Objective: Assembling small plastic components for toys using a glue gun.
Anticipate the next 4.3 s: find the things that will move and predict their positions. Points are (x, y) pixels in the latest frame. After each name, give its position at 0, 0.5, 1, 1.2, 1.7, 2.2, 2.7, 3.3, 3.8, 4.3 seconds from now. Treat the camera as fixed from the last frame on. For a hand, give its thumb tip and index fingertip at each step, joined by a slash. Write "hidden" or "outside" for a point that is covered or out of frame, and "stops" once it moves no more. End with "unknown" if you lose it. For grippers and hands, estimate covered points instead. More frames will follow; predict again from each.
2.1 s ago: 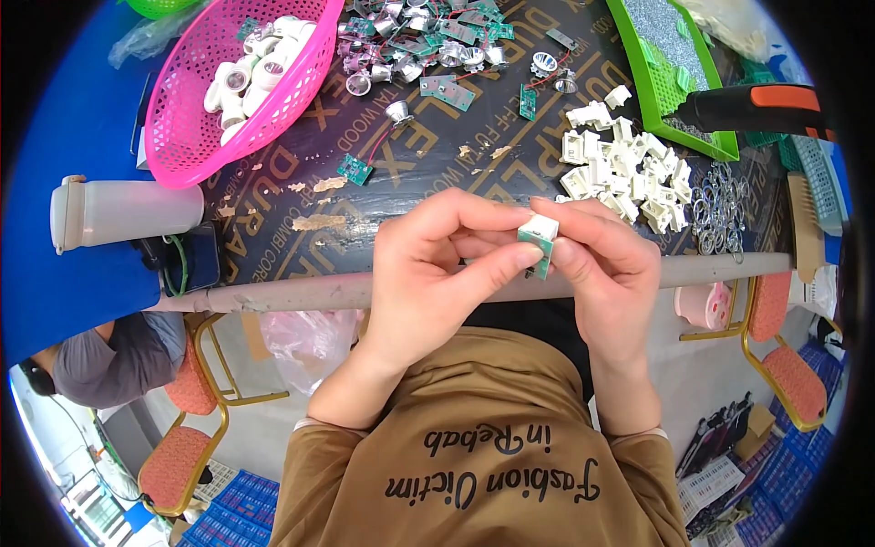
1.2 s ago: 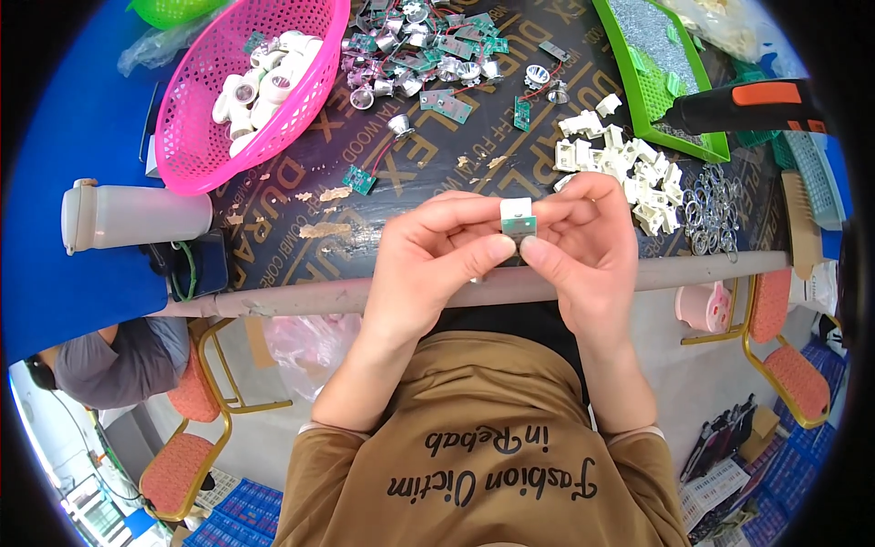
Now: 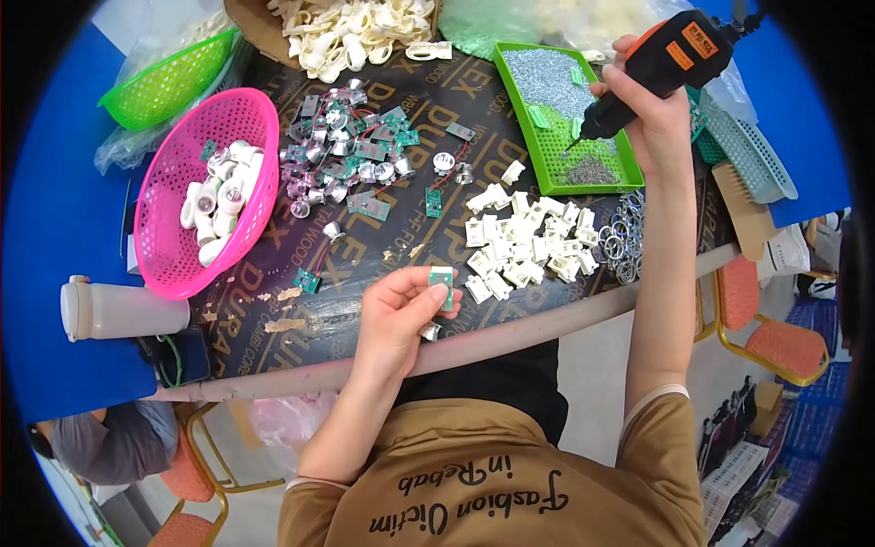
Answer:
green circuit board with white plastic housing: (440, 284) (582, 151) (575, 161) (576, 194) (567, 156) (540, 201) (504, 257) (453, 276) (457, 279) (469, 262)
black and orange electric screwdriver: (656, 71) (674, 97) (719, 96) (688, 73) (689, 72) (712, 91) (628, 65) (617, 72) (620, 75) hidden
green tray of screws: (567, 116) (567, 116) (572, 117) (572, 118) (571, 143) (563, 147) (552, 141) stops
left hand: (440, 289)/(448, 273) (585, 140)/(586, 150) (584, 175)/(564, 165) (568, 205)/(555, 183) (571, 169)/(554, 153) (571, 135)/(543, 139) (502, 248)/(513, 254) (448, 269)/(457, 271) (455, 273)/(461, 276) (466, 263)/(468, 264)
right hand: (611, 73)/(614, 45) (646, 75)/(647, 60) (784, 127)/(706, 60) (734, 76)/(668, 42) (735, 71)/(668, 37) (768, 102)/(696, 52) (657, 51)/(595, 47) (633, 56)/(582, 55) (638, 62)/(587, 57) unknown

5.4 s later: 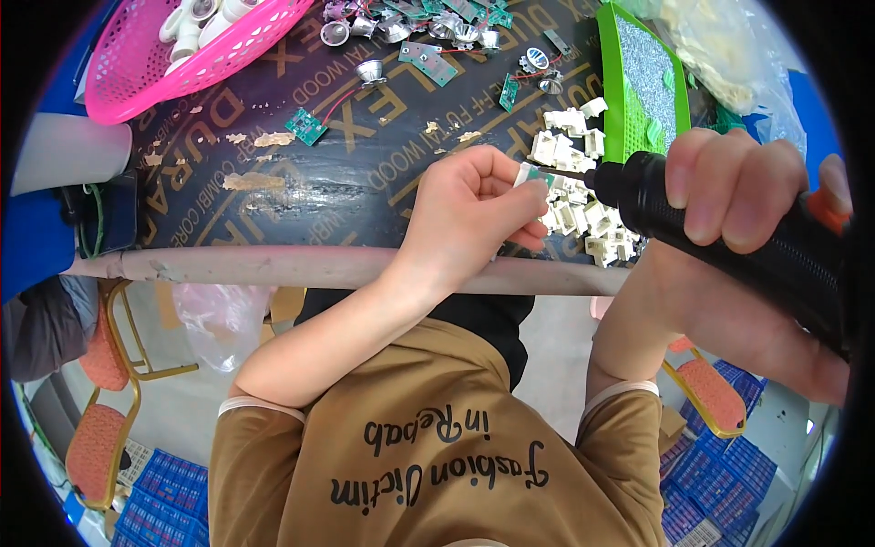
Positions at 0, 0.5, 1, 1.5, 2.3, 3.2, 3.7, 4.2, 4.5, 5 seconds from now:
green circuit board with white plastic housing: (535, 181) (534, 180) (530, 184) (531, 183) (512, 193) (519, 180) (520, 188) (516, 189) stops
black and orange electric screwdriver: (738, 239) (740, 243) (743, 248) (742, 248) (746, 116) (774, 152) (743, 277) (743, 272) (736, 273) (726, 269)
left hand: (539, 183)/(531, 189) (542, 186)/(530, 190) (544, 192)/(529, 195) (543, 191)/(530, 193) (514, 191)/(521, 165) (507, 179)/(521, 158) (518, 192)/(529, 166) stops

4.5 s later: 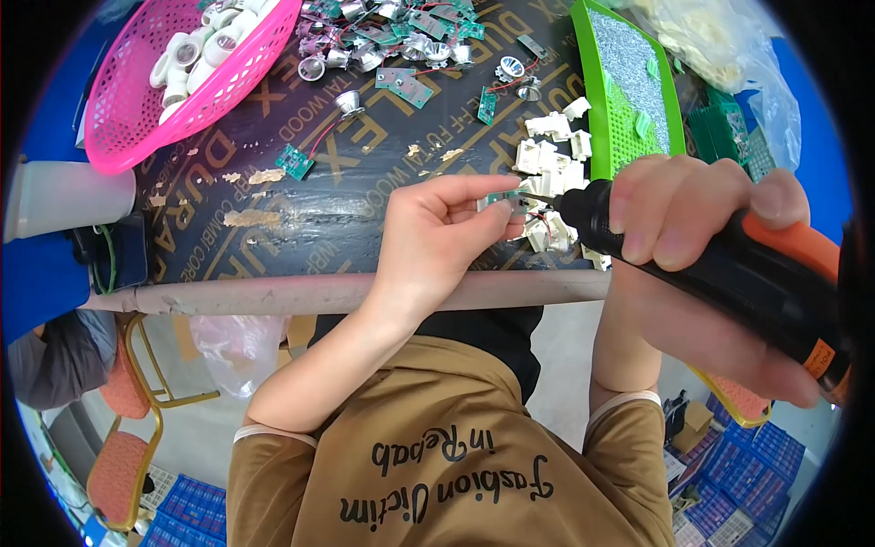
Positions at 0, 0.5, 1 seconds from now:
green circuit board with white plastic housing: (500, 205) (499, 203) (459, 219)
black and orange electric screwdriver: (725, 267) (711, 264) (779, 247)
left hand: (506, 207)/(517, 183) (505, 204)/(515, 183) (450, 233)/(468, 185)
right hand: (760, 486)/(800, 188) (741, 483)/(745, 210) unknown

